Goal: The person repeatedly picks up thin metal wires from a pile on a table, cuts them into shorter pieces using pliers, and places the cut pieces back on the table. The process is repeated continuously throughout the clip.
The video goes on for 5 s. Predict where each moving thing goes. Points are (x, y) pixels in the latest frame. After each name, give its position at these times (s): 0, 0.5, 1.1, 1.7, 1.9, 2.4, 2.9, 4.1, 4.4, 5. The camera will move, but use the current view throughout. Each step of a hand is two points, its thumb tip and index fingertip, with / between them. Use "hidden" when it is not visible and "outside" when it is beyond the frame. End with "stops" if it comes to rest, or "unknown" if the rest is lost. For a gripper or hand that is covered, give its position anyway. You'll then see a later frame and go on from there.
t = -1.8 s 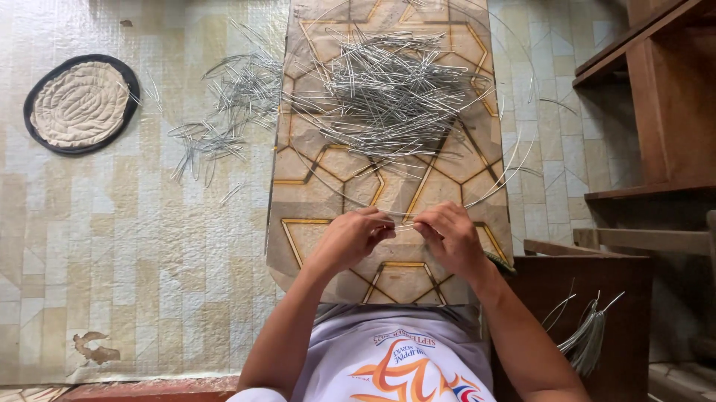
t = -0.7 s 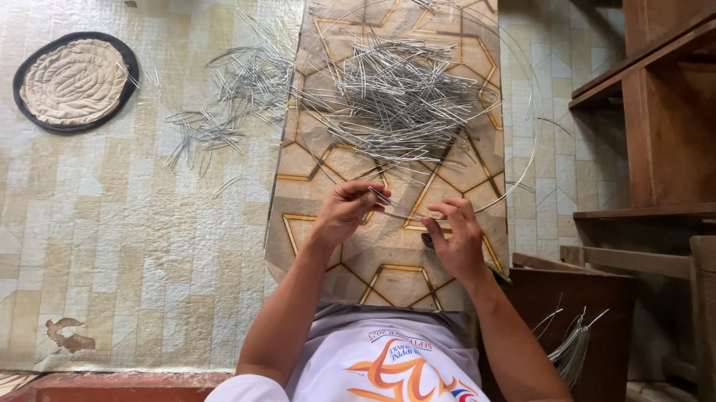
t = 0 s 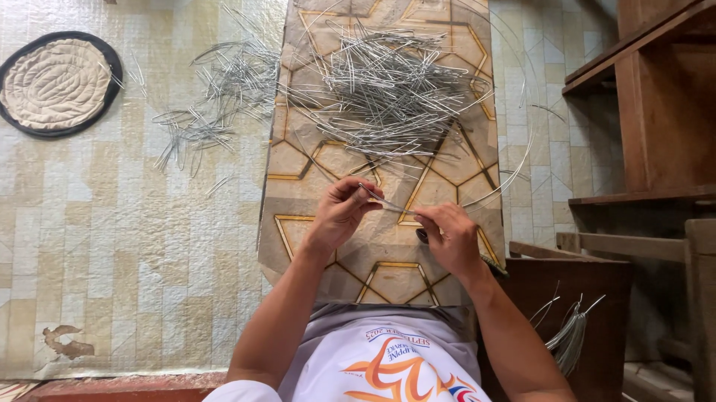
left hand: (365, 192)/(371, 184) (398, 220)/(404, 211) (385, 206)/(387, 206) (399, 221)/(404, 210) (413, 224)/(413, 219) (409, 220)/(412, 218) (413, 226)/(421, 230) (407, 218)/(409, 214) (407, 218)/(409, 216) (413, 223)/(412, 223)
right hand: (414, 216)/(410, 212) (415, 221)/(412, 219) (423, 219)/(420, 212) (421, 218)/(420, 217) (413, 221)/(413, 219) (417, 220)/(412, 216) (417, 222)/(411, 218) (414, 217)/(414, 203) (414, 215)/(414, 204) (418, 231)/(443, 213)

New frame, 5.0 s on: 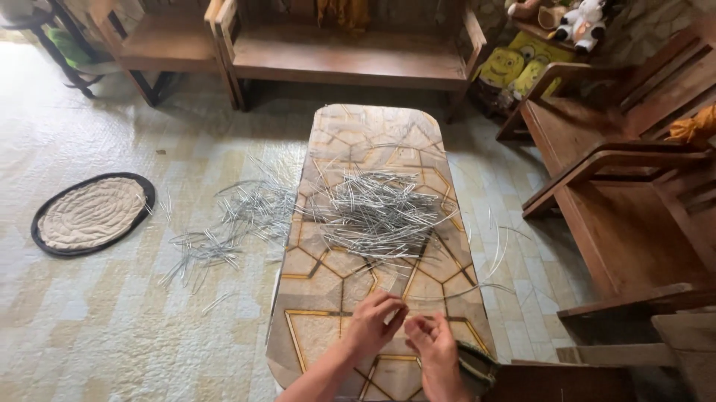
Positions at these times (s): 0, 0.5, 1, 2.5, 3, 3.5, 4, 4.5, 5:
green-handled cutting pliers: (470, 364) (470, 364) (470, 364) (470, 364) (470, 364) (470, 364) (454, 342) (452, 333) (449, 333)
left hand: (406, 309)/(405, 309) (416, 323)/(422, 314) (418, 320)/(409, 323) (408, 314)/(402, 323) (407, 319)/(400, 319) (403, 306)/(400, 305) (401, 307)/(398, 306) stops
right hand: (412, 323)/(432, 310) (407, 311)/(429, 304) (421, 306)/(429, 304) (437, 298)/(431, 303) (441, 303)/(440, 304) (433, 361)/(449, 324) (461, 348)/(453, 353) (454, 333)/(447, 340) (452, 337)/(446, 341)

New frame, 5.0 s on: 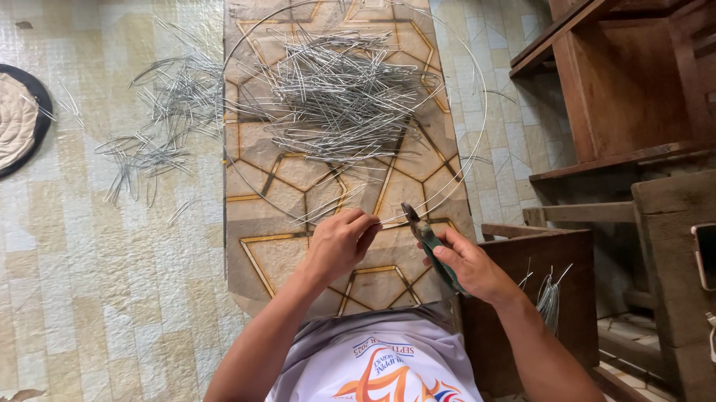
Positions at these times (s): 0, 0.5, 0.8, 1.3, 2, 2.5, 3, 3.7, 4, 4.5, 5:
green-handled cutting pliers: (431, 245) (433, 241) (432, 241) (431, 238) (419, 269) stops
small bunch of short wire pieces: (330, 205) (330, 205) (330, 205) (330, 205) (330, 205) (330, 205) (330, 205) (340, 201) (352, 204) (373, 232) (343, 235)
left hand: (376, 227)/(377, 224) (378, 229)/(381, 226) (376, 229)/(380, 228) (378, 230)/(380, 229) (372, 230)/(371, 229) (374, 230)/(372, 231) (379, 236)/(378, 231) (356, 208)/(349, 200) (368, 206)/(363, 203) (388, 240)/(384, 237) (352, 241)/(350, 240)
right hand: (434, 246)/(427, 248) (413, 268)/(426, 250) (413, 256)/(425, 255) (420, 254)/(430, 259) (425, 284)/(419, 250) (408, 217)/(409, 206) (402, 216)/(405, 208) (390, 224)/(394, 215) (387, 230)/(393, 219) (386, 239)/(394, 234) (428, 211)/(430, 202)

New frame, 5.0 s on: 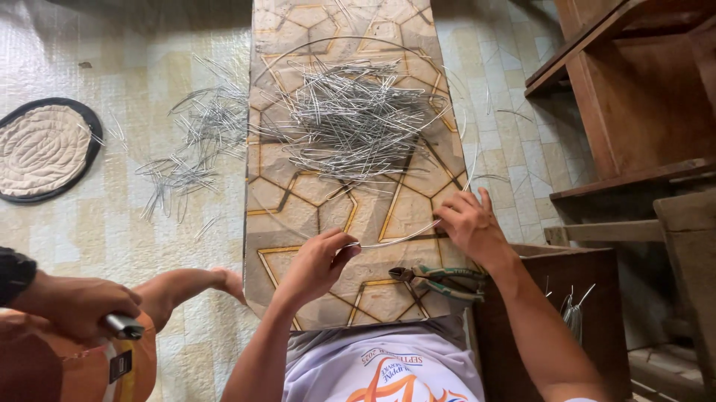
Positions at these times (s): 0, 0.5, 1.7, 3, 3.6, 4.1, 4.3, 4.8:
long looped metal wire: (436, 223) (452, 219) (430, 218) (429, 222) (429, 222) (426, 218) stops
small bunch of short wire pieces: (350, 245) (322, 234) (320, 206) (333, 216) (329, 232) (319, 241) stops
left hand: (358, 250)/(358, 249) (319, 224)/(324, 235) (312, 203)/(313, 191) (322, 206)/(326, 200) (364, 244)/(364, 239) (356, 253)/(356, 248) stops
right hand: (435, 224)/(437, 215) (397, 242)/(406, 241) (379, 227)/(380, 225) (372, 232)/(369, 227) (372, 242)/(370, 239) stops

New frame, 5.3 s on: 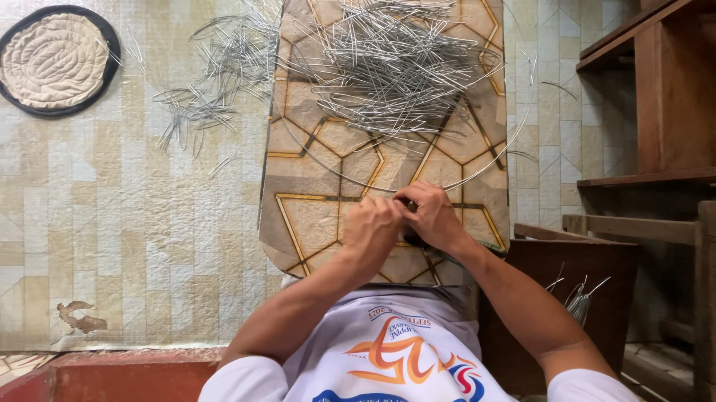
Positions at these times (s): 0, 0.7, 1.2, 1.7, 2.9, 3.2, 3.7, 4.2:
long looped metal wire: (456, 184) (453, 186) (454, 185) (456, 186) (468, 191) (470, 191) (462, 191) (460, 196)
left hand: (388, 208)/(385, 214) (305, 197)/(309, 200) (390, 207)/(394, 197) (388, 210)/(393, 202) (411, 218)/(415, 216) (411, 220)/(412, 217) stops
right hand: (394, 202)/(393, 202) (394, 201)/(393, 199) (391, 200)/(389, 199) (395, 203)/(391, 201) (402, 215)/(437, 200) (406, 213)/(433, 199) (421, 208)/(432, 203) (427, 203)/(431, 203)

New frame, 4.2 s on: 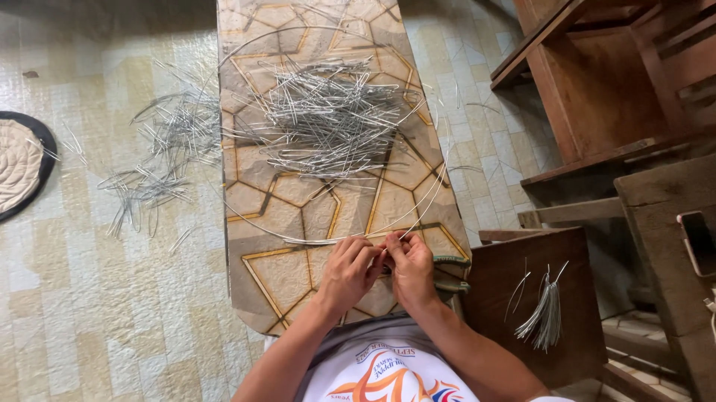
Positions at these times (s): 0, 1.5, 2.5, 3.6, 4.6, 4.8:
green-handled cutting pliers: (437, 274) (437, 274) (427, 277) (401, 264) stops
left hand: (382, 252)/(379, 254) (383, 252)/(378, 244) (351, 243)/(354, 240) (353, 244)/(354, 245) stops
right hand: (390, 234)/(394, 233) (405, 232)/(405, 230) (435, 291)/(434, 265) (407, 292)/(411, 283) (396, 285)/(404, 278) (395, 282)/(405, 276)

